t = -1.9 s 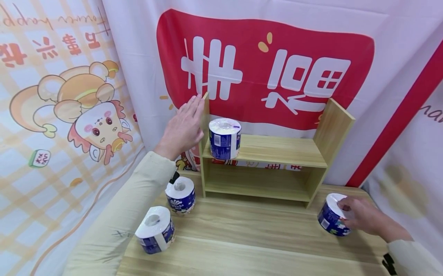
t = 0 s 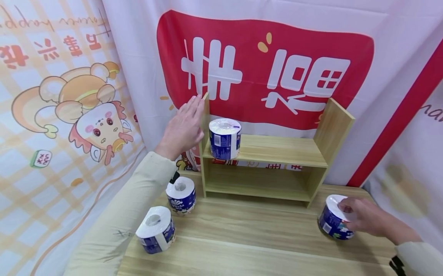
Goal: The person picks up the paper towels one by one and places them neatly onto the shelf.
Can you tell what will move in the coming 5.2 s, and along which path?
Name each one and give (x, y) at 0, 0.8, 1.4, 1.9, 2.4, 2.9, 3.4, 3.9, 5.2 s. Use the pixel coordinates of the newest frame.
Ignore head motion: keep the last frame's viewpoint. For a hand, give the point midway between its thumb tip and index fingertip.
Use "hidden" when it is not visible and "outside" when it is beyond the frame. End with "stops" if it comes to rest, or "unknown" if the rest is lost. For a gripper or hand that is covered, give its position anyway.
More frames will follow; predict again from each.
blue-wrapped toilet paper roll: (336, 217) (332, 218) (327, 217) (324, 214) (320, 209) (317, 201) (316, 194) (316, 184) (316, 158)
right hand: (338, 218) (333, 220) (328, 218) (325, 216) (319, 211) (316, 204) (315, 195) (316, 185) (316, 157)

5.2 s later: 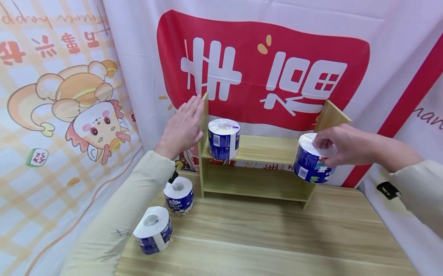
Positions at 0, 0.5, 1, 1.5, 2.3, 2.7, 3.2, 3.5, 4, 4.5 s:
blue-wrapped toilet paper roll: (314, 159) (312, 156) (310, 151) (307, 144) stops
right hand: (313, 158) (310, 155) (307, 150) (304, 141) (301, 140) (300, 140) (299, 140) (300, 140) (301, 139) (307, 132)

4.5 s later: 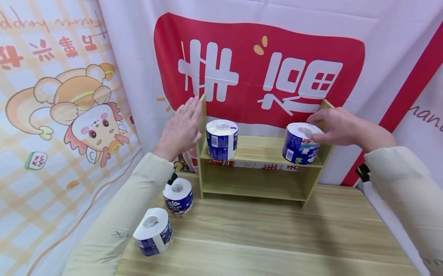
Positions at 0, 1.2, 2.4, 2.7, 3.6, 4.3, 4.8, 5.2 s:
left hand: (198, 117) (198, 118) (198, 118) (198, 118) (195, 117) (191, 129) (184, 143) (177, 152)
right hand: (304, 132) (322, 119) unknown

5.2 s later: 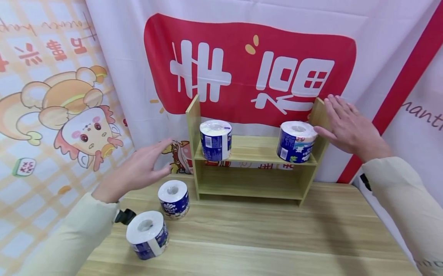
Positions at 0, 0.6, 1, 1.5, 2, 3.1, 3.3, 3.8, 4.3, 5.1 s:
left hand: (170, 153) (157, 175) (151, 187) (151, 209) (149, 223) (148, 237) (149, 238) (149, 237) (148, 236) (145, 237)

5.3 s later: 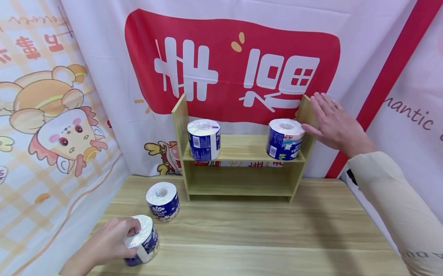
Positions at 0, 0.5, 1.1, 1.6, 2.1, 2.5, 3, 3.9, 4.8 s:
blue-wrapped toilet paper roll: (140, 240) (142, 238) (145, 237) (149, 232) (159, 228) (169, 225) (178, 220) (193, 209) (203, 202)
left hand: (133, 243) (135, 241) (139, 239) (143, 235) (151, 230) (162, 228) (172, 224) (191, 213) (202, 204)

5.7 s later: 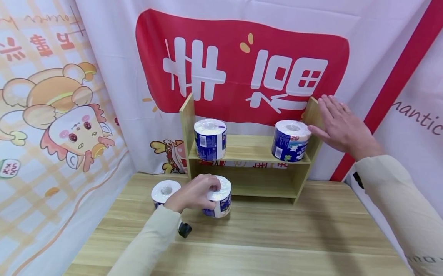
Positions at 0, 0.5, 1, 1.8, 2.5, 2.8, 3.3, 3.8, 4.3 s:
blue-wrapped toilet paper roll: (216, 196) (219, 191) (221, 189) (222, 185) (224, 181) stops
left hand: (215, 198) (218, 192) (220, 189) (221, 183) (223, 180) (223, 180) (223, 178) stops

